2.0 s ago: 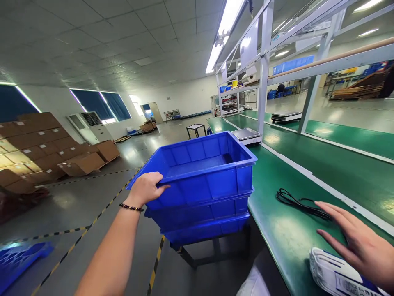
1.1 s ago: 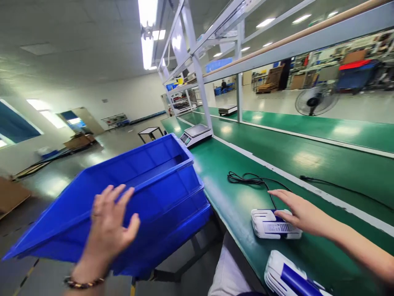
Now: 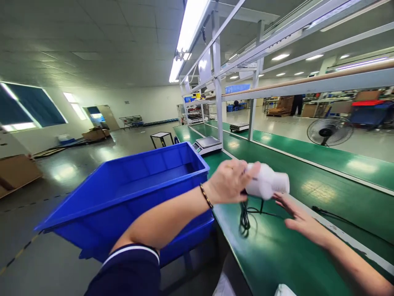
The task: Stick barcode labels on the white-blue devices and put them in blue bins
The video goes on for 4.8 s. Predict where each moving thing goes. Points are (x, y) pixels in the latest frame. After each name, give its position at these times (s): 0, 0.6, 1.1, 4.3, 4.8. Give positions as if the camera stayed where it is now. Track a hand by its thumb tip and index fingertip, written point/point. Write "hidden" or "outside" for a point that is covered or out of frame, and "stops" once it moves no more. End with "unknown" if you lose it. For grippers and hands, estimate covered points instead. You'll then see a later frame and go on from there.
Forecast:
white-blue device with black cord: (262, 181) (176, 169) hidden hidden hidden
left hand: (246, 195)/(259, 166) (177, 176)/(182, 162) (195, 189)/(195, 183) unknown
right hand: (276, 220)/(265, 198) (211, 247)/(208, 236) (285, 251)/(275, 237) (311, 262)/(290, 241) outside

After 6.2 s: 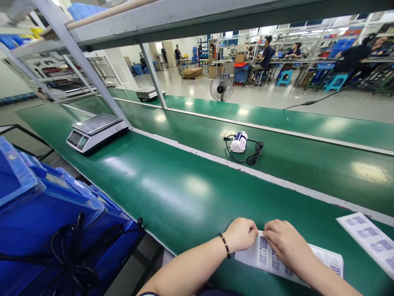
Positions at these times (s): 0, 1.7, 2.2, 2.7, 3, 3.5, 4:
white-blue device with black cord: (239, 141) (171, 248) (189, 226) (196, 235) (198, 234) stops
barcode label sheet: (286, 260) (238, 261) stops
barcode label: (263, 251) (116, 55) (165, 171) (187, 225) (196, 246) (198, 244) (199, 243)
left hand: (255, 231)/(258, 236) (141, 257)/(179, 218) (178, 260)/(180, 219) (191, 263)/(181, 229) (194, 265)/(178, 232) (191, 268)/(175, 232) (191, 268)/(175, 231)
right hand: (264, 236)/(263, 244) (151, 125)/(143, 64) unknown

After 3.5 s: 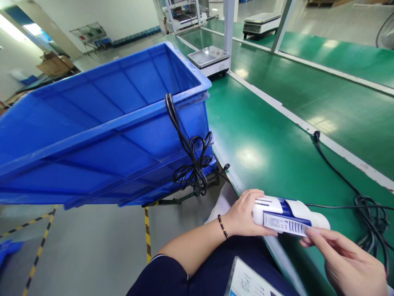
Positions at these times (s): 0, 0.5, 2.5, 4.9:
white-blue device with black cord: (288, 216) (288, 216) (292, 214) (158, 89)
left hand: (280, 240)/(266, 196) (280, 240)/(267, 196) (267, 230)/(268, 200) (156, 93)/(157, 83)
right hand: (308, 232)/(308, 234) (307, 232)/(308, 233) (240, 213)/(247, 181) unknown

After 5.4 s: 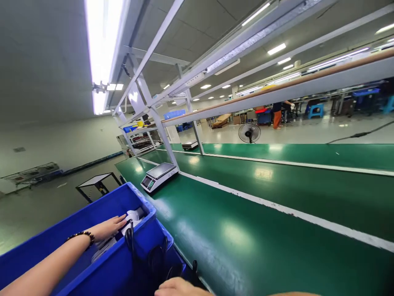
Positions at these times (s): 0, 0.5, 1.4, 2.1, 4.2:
barcode label: hidden hidden hidden outside (251, 130)

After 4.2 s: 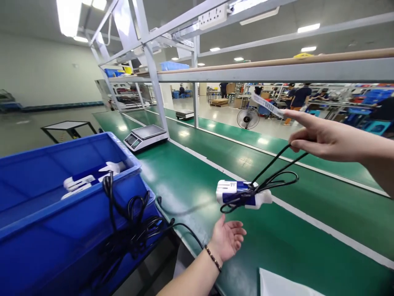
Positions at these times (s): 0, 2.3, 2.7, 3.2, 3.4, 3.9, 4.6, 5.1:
white-blue device with black cord: (243, 194) (213, 219) stops
barcode label: (267, 104) hidden (232, 238) stops
left hand: (227, 213)/(241, 225) (230, 254)/(221, 225) (230, 254)/(221, 226) (230, 254)/(221, 227) (231, 255)/(221, 227) stops

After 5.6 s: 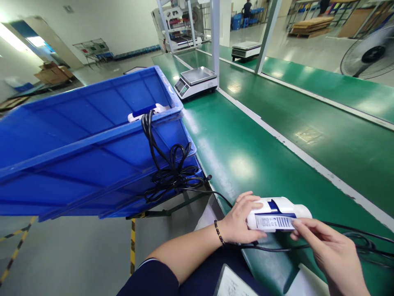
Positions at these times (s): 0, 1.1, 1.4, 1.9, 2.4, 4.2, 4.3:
left hand: (269, 241)/(264, 208) (269, 242)/(265, 208) (270, 243)/(265, 208) (262, 218)/(265, 210) (270, 240)/(264, 208) stops

